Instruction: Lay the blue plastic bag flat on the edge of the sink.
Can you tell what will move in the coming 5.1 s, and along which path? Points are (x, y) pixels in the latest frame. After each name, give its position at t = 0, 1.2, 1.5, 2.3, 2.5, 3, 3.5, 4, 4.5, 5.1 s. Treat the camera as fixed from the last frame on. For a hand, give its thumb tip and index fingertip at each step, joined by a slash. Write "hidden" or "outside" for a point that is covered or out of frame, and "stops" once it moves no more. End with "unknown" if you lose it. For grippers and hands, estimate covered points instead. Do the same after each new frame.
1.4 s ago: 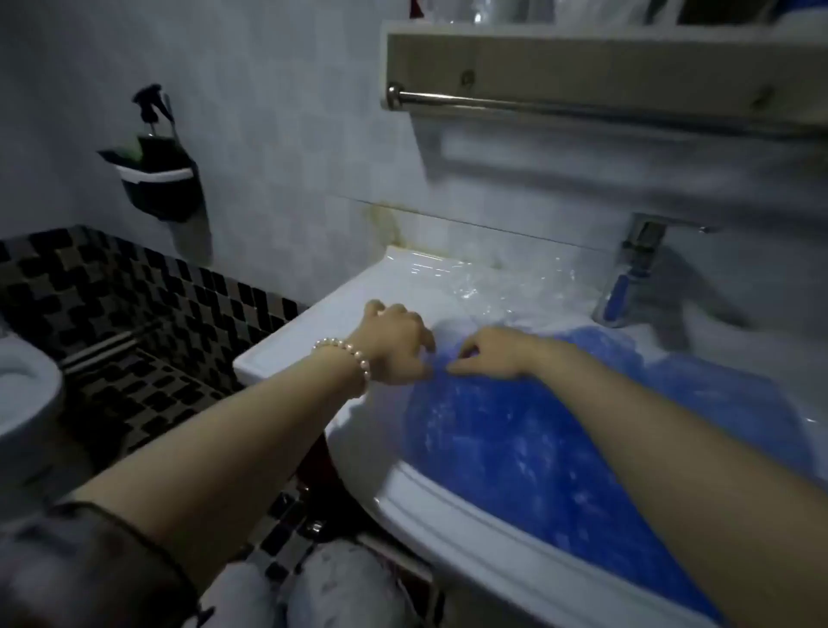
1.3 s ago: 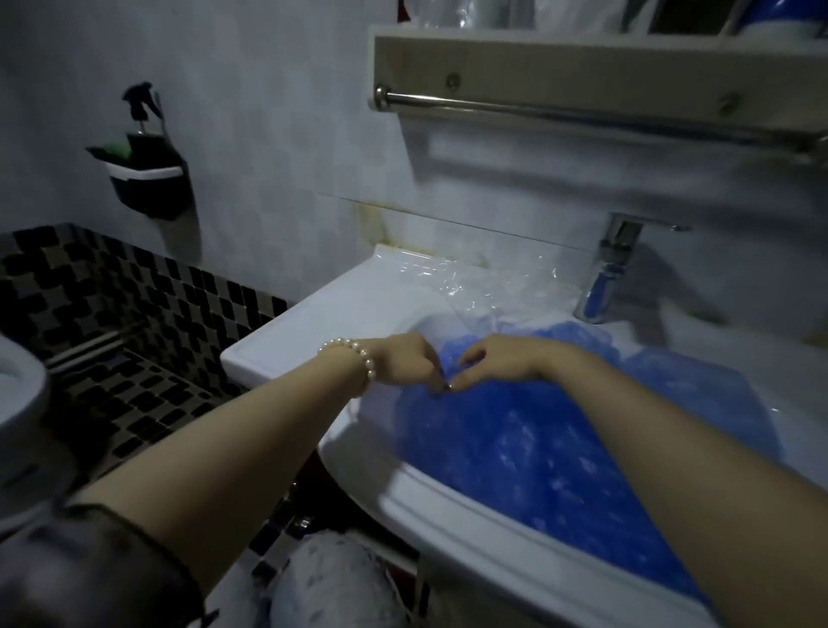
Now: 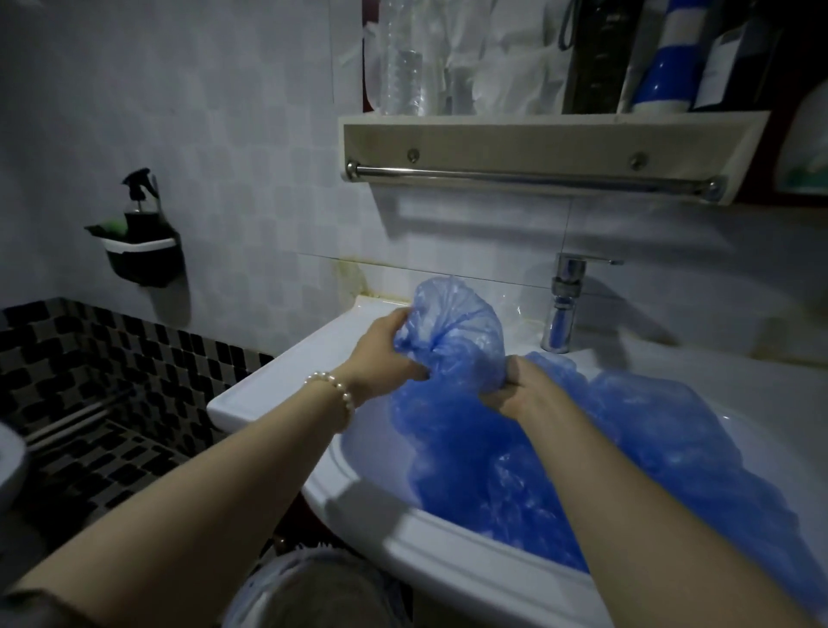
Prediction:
blue plastic bag with elastic rim: (453, 337) (378, 339) (381, 332) (356, 340) (382, 84) (354, 155) (314, 350) (316, 353) (308, 347) (318, 353)
left hand: (433, 367)/(429, 320) (336, 307)/(343, 290) (333, 311)/(328, 286) (275, 295)/(285, 298) (251, 129)/(259, 141) (224, 177)/(234, 189) (248, 409)/(260, 393) (264, 406)/(266, 407) (268, 401)/(271, 402) (263, 406)/(280, 385)
right hand: (478, 369)/(473, 365) (413, 302)/(411, 295) (402, 289)/(399, 271) (425, 285)/(421, 290) (480, 144)/(475, 136) (461, 196)/(465, 193) (378, 368)/(381, 374) (393, 400)/(385, 387) (347, 368)/(336, 368) (365, 392)/(354, 388)

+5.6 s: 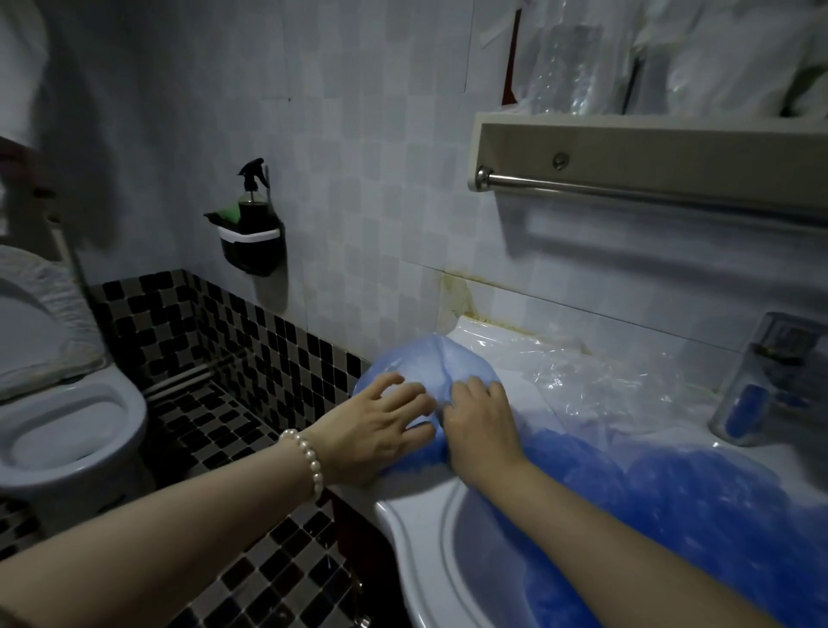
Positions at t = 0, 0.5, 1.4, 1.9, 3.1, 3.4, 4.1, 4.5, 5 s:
blue plastic bag with elastic rim: (427, 388) (416, 410) (418, 415) (409, 436) (403, 429) (403, 436) (451, 447) (427, 454) (433, 467)
left hand: (397, 436)/(415, 426) (390, 459)/(432, 407) (374, 464)/(431, 417) (358, 399)/(365, 402) (328, 408)/(341, 411) (295, 411)/(304, 399) (440, 471)/(427, 472) (456, 467)/(447, 469) (448, 545)/(429, 416)
right hand: (467, 456)/(455, 443) (451, 430)/(420, 352) (457, 428)/(424, 381) (454, 375)/(436, 362) (406, 411)/(406, 382) (393, 430)/(399, 385) (412, 408)/(419, 382) (397, 365)/(387, 357) (416, 412)/(423, 376)

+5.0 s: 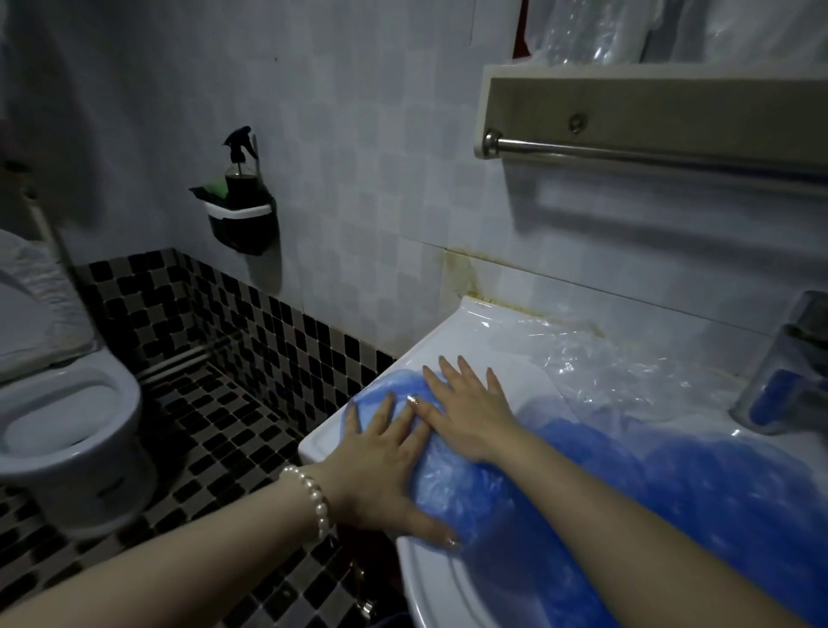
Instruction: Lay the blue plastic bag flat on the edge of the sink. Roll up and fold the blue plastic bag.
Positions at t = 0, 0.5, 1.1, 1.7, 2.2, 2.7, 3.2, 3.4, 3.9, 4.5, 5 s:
blue plastic bag with elastic rim: (437, 460) (428, 450) (423, 395) (424, 418) (416, 429) (441, 388) (419, 412) (416, 414) (420, 416) (421, 425) (424, 439)
left hand: (455, 547)/(433, 405) (387, 476)/(401, 444) (375, 372)/(373, 405) (364, 384)/(358, 387) (440, 393)/(411, 379) (427, 393)/(422, 394) (408, 397)/(384, 424) (401, 402)/(380, 431) (401, 418)/(405, 398) (380, 427)/(397, 432) (383, 439)/(397, 443)
right hand: (418, 400)/(425, 362) (519, 496)/(465, 444) (476, 371)/(474, 394) (495, 391)/(485, 391) (466, 376)/(462, 367) (467, 393)/(459, 385) (459, 402)/(477, 428) (452, 402)/(467, 420) (441, 425)/(442, 394) (454, 423)/(443, 420) (484, 438)/(484, 442)

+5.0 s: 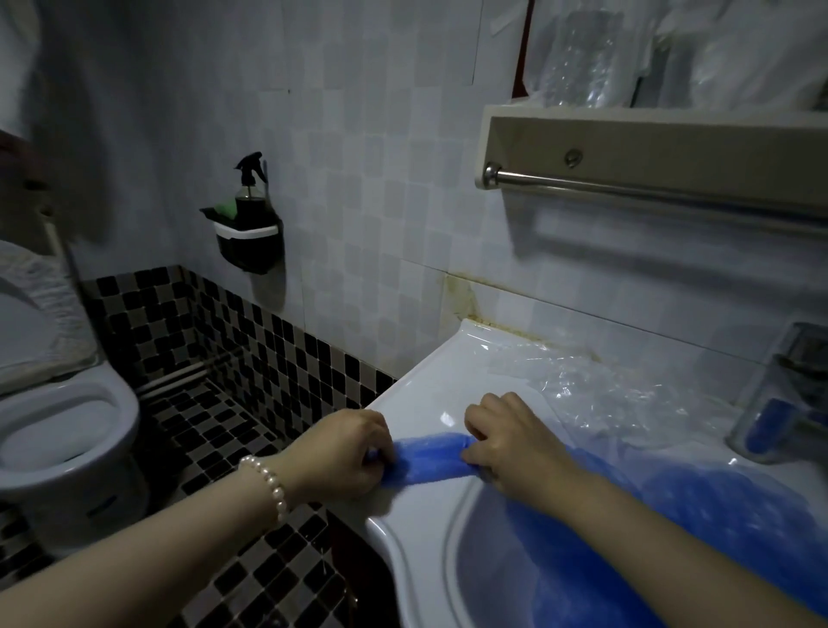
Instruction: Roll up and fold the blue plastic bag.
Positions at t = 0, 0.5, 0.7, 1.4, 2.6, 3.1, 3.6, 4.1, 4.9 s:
blue plastic bag with elastic rim: (422, 461) (401, 475) (413, 479) (428, 425) (424, 421) (427, 422) (427, 419) (427, 415) (426, 410)
left hand: (381, 460)/(395, 465) (414, 442)/(431, 427) (434, 487)/(459, 447) (449, 453)/(445, 395) (432, 459)/(445, 431) (431, 477)/(445, 425) (434, 460)/(446, 428) (433, 464)/(446, 427) (432, 459)/(453, 433)
right hand: (482, 462)/(481, 465) (460, 413)/(462, 422) (466, 418)/(446, 409) (441, 492)/(434, 466) (428, 464)/(434, 472) (439, 483)/(429, 449) (445, 451)/(453, 473) (435, 463)/(440, 463) (440, 447)/(437, 456)

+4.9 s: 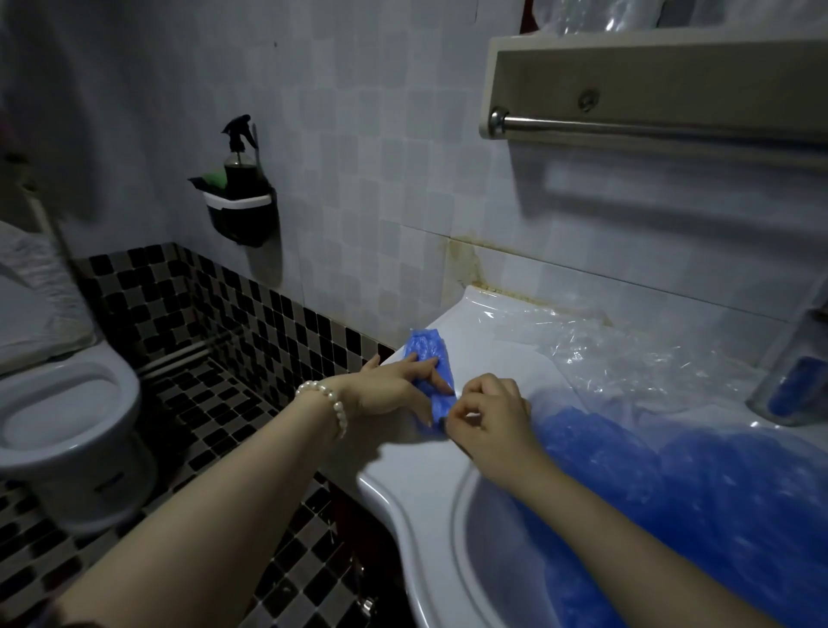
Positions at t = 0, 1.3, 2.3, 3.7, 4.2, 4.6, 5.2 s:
left hand: (438, 426)/(459, 400) (437, 423)/(459, 398) (434, 419)/(432, 419) (429, 412)/(411, 416) (421, 404)/(402, 410) (422, 410)/(410, 411) (431, 418)/(430, 396)
right hand: (446, 415)/(443, 423) (444, 414)/(443, 412) (446, 404)/(451, 417) (446, 410)/(448, 408) (438, 416)/(444, 401) (449, 390)/(452, 400) (448, 398)/(449, 409)

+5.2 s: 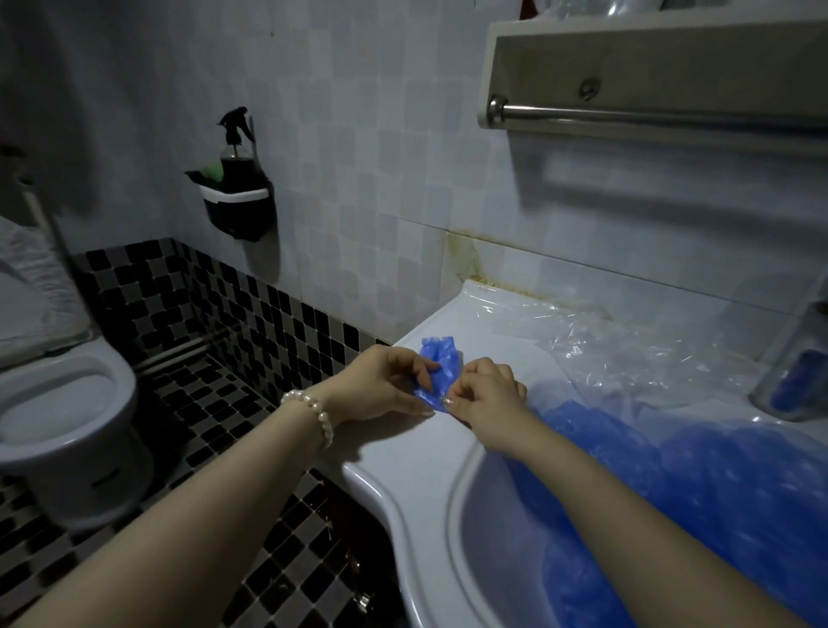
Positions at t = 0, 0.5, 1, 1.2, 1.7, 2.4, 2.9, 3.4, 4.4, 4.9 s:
blue plastic bag with elastic rim: (440, 370) (440, 369) (441, 374) (441, 374) (443, 376) (440, 380) (436, 378) (442, 384) (440, 391) (439, 397)
left hand: (427, 412)/(426, 389) (433, 411)/(427, 401) (429, 404)/(425, 398) (424, 394)/(420, 400) (429, 392)/(424, 391) (442, 399)/(422, 393) (431, 388)/(416, 395) (433, 384)/(426, 388) (442, 390)/(436, 376) (444, 406)/(425, 397)
right hand: (444, 392)/(446, 403) (431, 408)/(437, 400) (448, 389)/(457, 400) (438, 397)/(446, 391) (451, 380)/(450, 388) (449, 380)/(458, 392) (438, 396)/(448, 392) (439, 389)/(447, 382) (444, 379)/(450, 384) (442, 390)/(445, 382)

